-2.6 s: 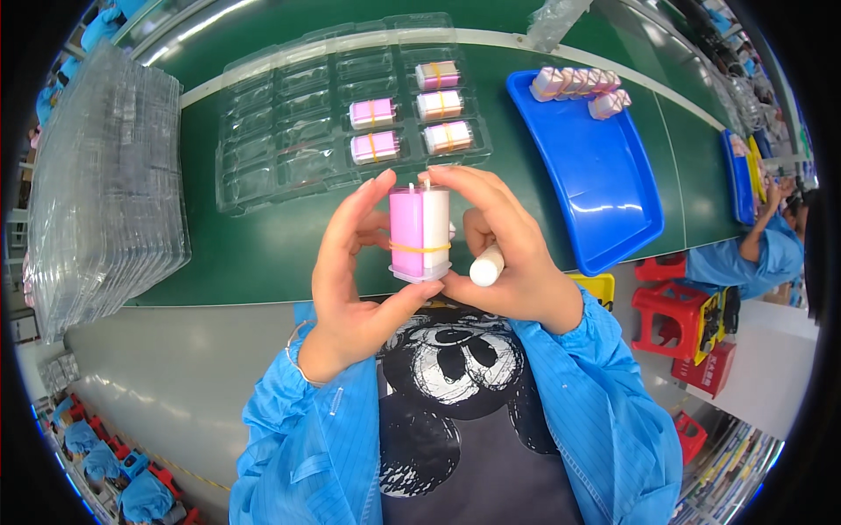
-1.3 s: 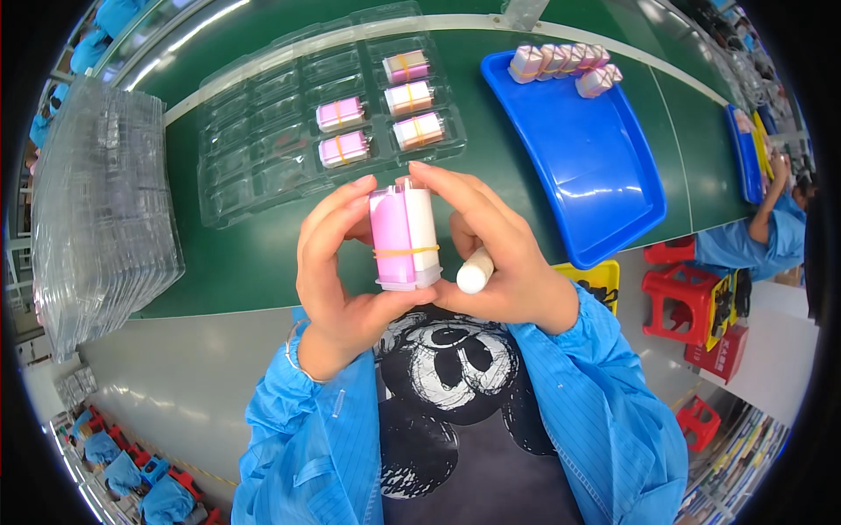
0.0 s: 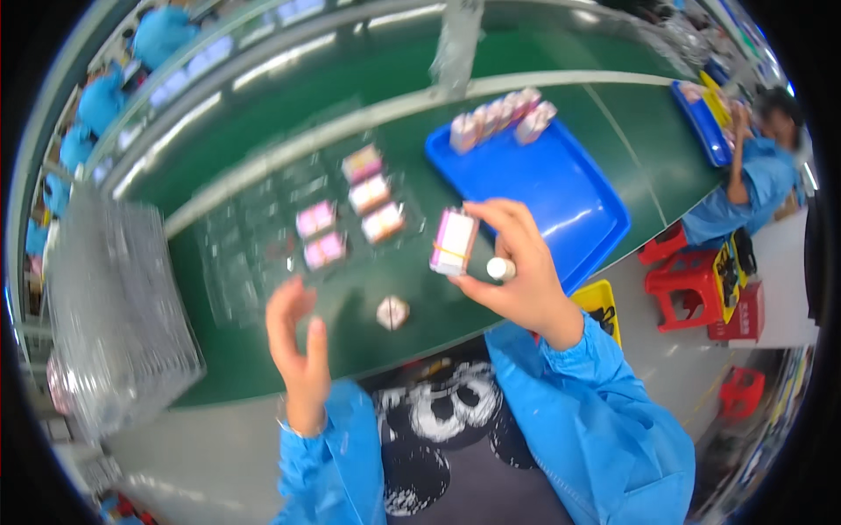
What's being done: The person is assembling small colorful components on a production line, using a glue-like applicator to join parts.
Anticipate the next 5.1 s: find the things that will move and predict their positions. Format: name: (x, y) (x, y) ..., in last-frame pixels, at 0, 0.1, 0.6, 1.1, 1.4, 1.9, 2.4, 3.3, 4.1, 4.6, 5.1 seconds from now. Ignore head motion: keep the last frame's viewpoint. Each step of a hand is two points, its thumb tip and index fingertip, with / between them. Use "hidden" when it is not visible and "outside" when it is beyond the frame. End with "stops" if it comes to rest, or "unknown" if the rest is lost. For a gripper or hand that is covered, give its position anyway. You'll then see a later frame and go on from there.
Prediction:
pink and white rubber-banded bundle: (453, 241) (492, 203) (612, 174) (658, 165) (678, 163) hidden hidden hidden hidden hidden hidden
white-capped applicator tool: (501, 269) (523, 230) (661, 169) (648, 176) (659, 146) (684, 176) (676, 173) (428, 306) (432, 308) (451, 307) (438, 318)
left hand: (316, 322)/(296, 287) (332, 328)/(318, 302) (411, 329)/(383, 283) (389, 322)/(367, 295) (383, 323)/(366, 303) (382, 321)/(371, 304) (377, 324)/(363, 303) (421, 317)/(409, 287) (423, 319)/(415, 291) (424, 320)/(410, 287) (427, 321)/(412, 297)
right hand: (467, 274)/(472, 208) (497, 234)/(517, 178) (649, 161)/(662, 175) (642, 178)/(651, 179) (655, 153)/(659, 146) (678, 178)/(690, 181) (674, 173)/(683, 176) (416, 287)/(407, 298) (418, 315)/(440, 321) (451, 302)/(467, 316) (421, 314)/(444, 333)

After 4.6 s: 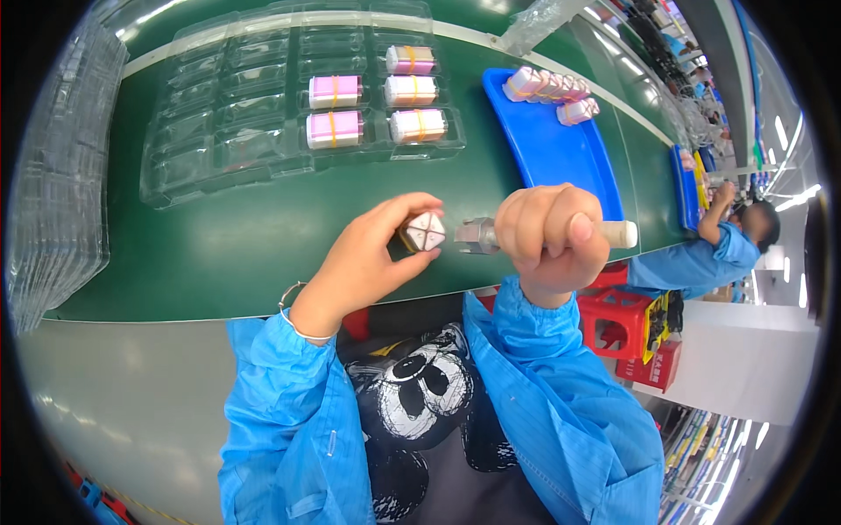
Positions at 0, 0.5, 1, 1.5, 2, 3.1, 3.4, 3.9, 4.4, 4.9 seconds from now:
white-capped applicator tool: (545, 235) (521, 245) (536, 245) (510, 260) (529, 259) (495, 262) (509, 202) (423, 178) (501, 192) (495, 203)
white, pink and tan rubber-banded bundle: (422, 232) (417, 238) (418, 244) (408, 249) (404, 251) (399, 254) (371, 250) (386, 243) (414, 180) (398, 185)
left hand: (435, 256)/(436, 208) (435, 258)/(433, 222) (431, 263)/(437, 211) (424, 264)/(425, 237) (417, 268)/(431, 219) (419, 264)/(415, 236) (330, 186)/(388, 192) (315, 140)/(400, 182) (353, 180)/(367, 173) (343, 183)/(359, 168)
right hand: (567, 225)/(546, 254) (514, 231)/(505, 269) (549, 225)/(530, 259) (491, 244)/(484, 281) (561, 236)/(536, 272) (483, 244)/(480, 281) (478, 171)/(465, 186) (382, 194)/(380, 214) (450, 203)/(445, 164) (435, 219)/(433, 184)

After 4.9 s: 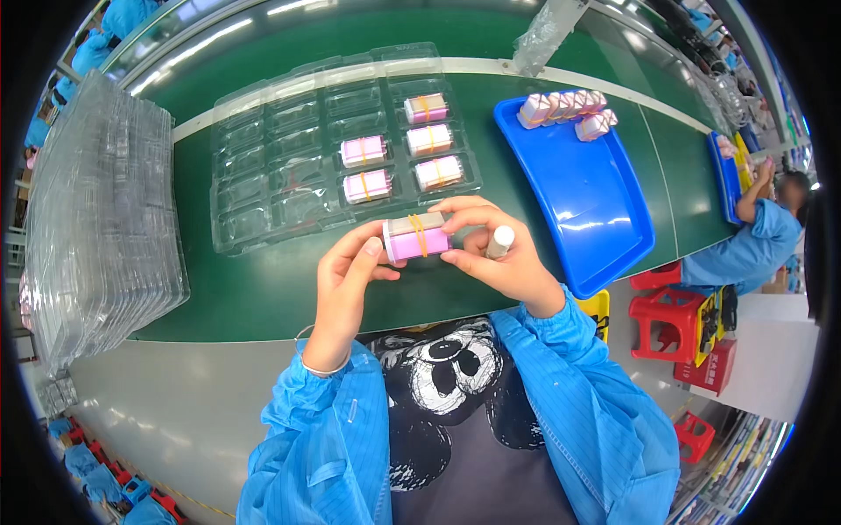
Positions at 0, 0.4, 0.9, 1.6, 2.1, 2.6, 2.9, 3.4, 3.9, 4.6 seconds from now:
white-capped applicator tool: (499, 243) (503, 250) (499, 240) (505, 262) (526, 253) (619, 211) (620, 180) (574, 118) (562, 120) (557, 183)
white, pink and tan rubber-banded bundle: (417, 236) (417, 241) (426, 254) (419, 246) (414, 251) (382, 238) (380, 230) (360, 244) (302, 196) (302, 198)
pink, white and beige rubber-banded bundle: (551, 108) (551, 108) (551, 108) (551, 108) (551, 108) (551, 108) (551, 108) (551, 108) (553, 114) (536, 186)
left hand: (372, 240)/(388, 221) (373, 245)/(389, 224) (386, 257)/(407, 250) (390, 267)/(384, 227) (401, 281)/(370, 242) (364, 262)/(350, 258) (363, 257)/(353, 263) (347, 266)/(335, 300) (292, 223)/(277, 200) (333, 214)/(324, 186)
right hand: (450, 259)/(444, 233) (450, 264)/(443, 235) (454, 247)/(445, 221) (454, 268)/(449, 258) (475, 247)/(476, 242) (590, 185)/(587, 173) (597, 161)/(592, 152) (556, 123)/(570, 97) (550, 123)/(562, 108) (531, 192)/(538, 168)

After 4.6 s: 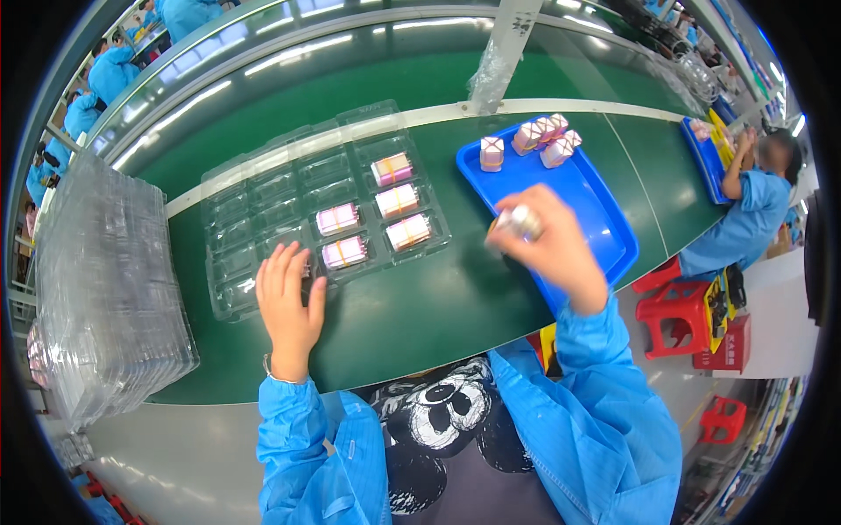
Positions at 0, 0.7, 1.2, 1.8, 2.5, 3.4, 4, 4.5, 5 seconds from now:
white-capped applicator tool: (523, 220) (513, 278) (593, 274) (507, 262) (490, 294) (482, 311) (494, 309) (501, 313) (510, 312)
pink, white and beige rubber-banded bundle: (502, 228) (436, 299) (436, 299) (436, 299) (431, 312) stops
left hand: (319, 280)/(308, 255) (369, 288)/(364, 265) (263, 396)/(255, 382) (431, 337)/(410, 280) (439, 325)/(428, 297) (436, 328)/(425, 292) (336, 257)/(333, 237) (329, 242)/(331, 230) (364, 324)/(358, 300)
right hand: (498, 234)/(502, 209) (475, 284)/(472, 255) (566, 255)/(554, 245) (501, 220)/(482, 229) (489, 260)/(479, 283) (459, 319)/(474, 330) (486, 303)/(490, 321) (498, 299)/(501, 319) (515, 300)/(511, 317)

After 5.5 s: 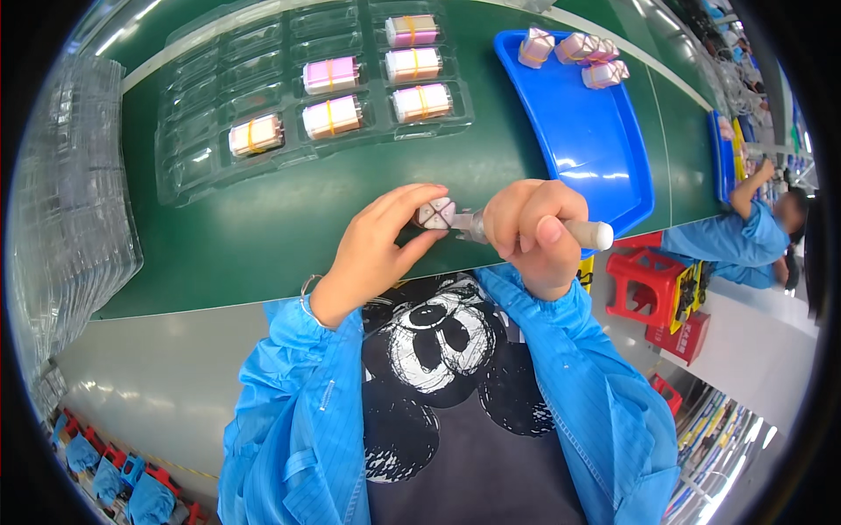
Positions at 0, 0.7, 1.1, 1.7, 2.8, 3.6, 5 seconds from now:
white-capped applicator tool: (536, 231) (535, 232) (534, 233) (534, 227) (522, 243) (522, 256) (506, 264)
pink, white and beige rubber-banded bundle: (435, 213) (433, 216) (435, 217) (432, 215) (424, 228) (417, 238) (415, 245)
left hand: (436, 240)/(442, 190) (441, 242)/(441, 198) (440, 242)/(441, 198) (434, 239)/(441, 195) (448, 249)/(435, 210) (435, 250)/(435, 220) (431, 256)/(421, 229)
right hand: (538, 222)/(525, 245) (501, 240)/(504, 249) (485, 235)/(495, 245) (537, 214)/(530, 239) (501, 232)/(505, 255) (506, 241)/(509, 268) (469, 252)/(485, 274)

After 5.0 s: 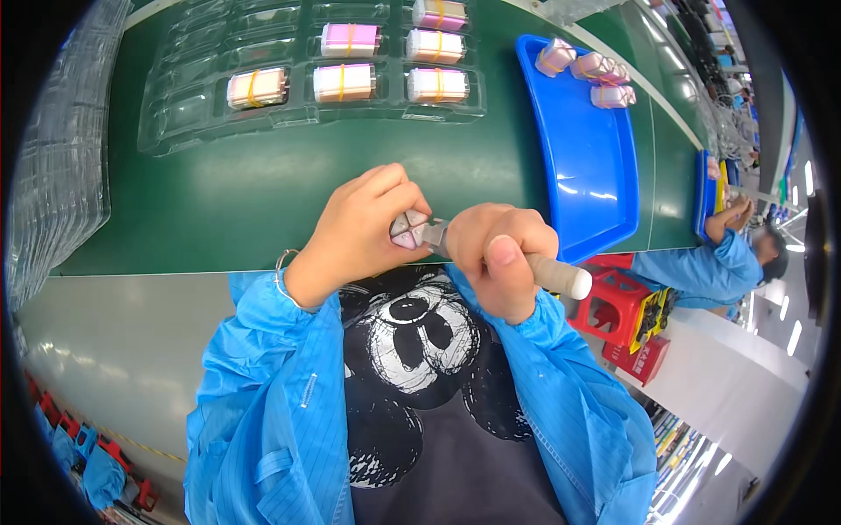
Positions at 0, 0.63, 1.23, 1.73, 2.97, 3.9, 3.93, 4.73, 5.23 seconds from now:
white-capped applicator tool: (515, 260) (523, 254) (484, 188) (443, 181) (527, 208) (555, 56) (553, 56) (478, 177) (553, 209)
pink, white and beige rubber-banded bundle: (410, 230) (409, 225) (375, 233) (398, 253) (445, 176) outside outside (355, 0) (355, 0)
pale pink and white banded bundle: (555, 58) (555, 58) (555, 58) (555, 58) (555, 58) (581, 60) (581, 61) (441, 174) (440, 198)
left hand: (420, 245)/(416, 215) (427, 240)/(419, 210) (285, 151)/(402, 166) (328, 145)/(417, 178) (394, 212)/(398, 162) (363, 30)/(363, 2) (363, 28)/outside (398, 92)/(407, 35) (437, 216)/(447, 176)
right hand: (482, 242)/(489, 267) (514, 231)/(502, 260) (437, 184)/(429, 188) (390, 207)/(384, 205) (477, 202)/(478, 185) (540, 68)/(564, 45) (539, 66)/(562, 44) (447, 186)/(459, 140) (565, 186)/(525, 199)

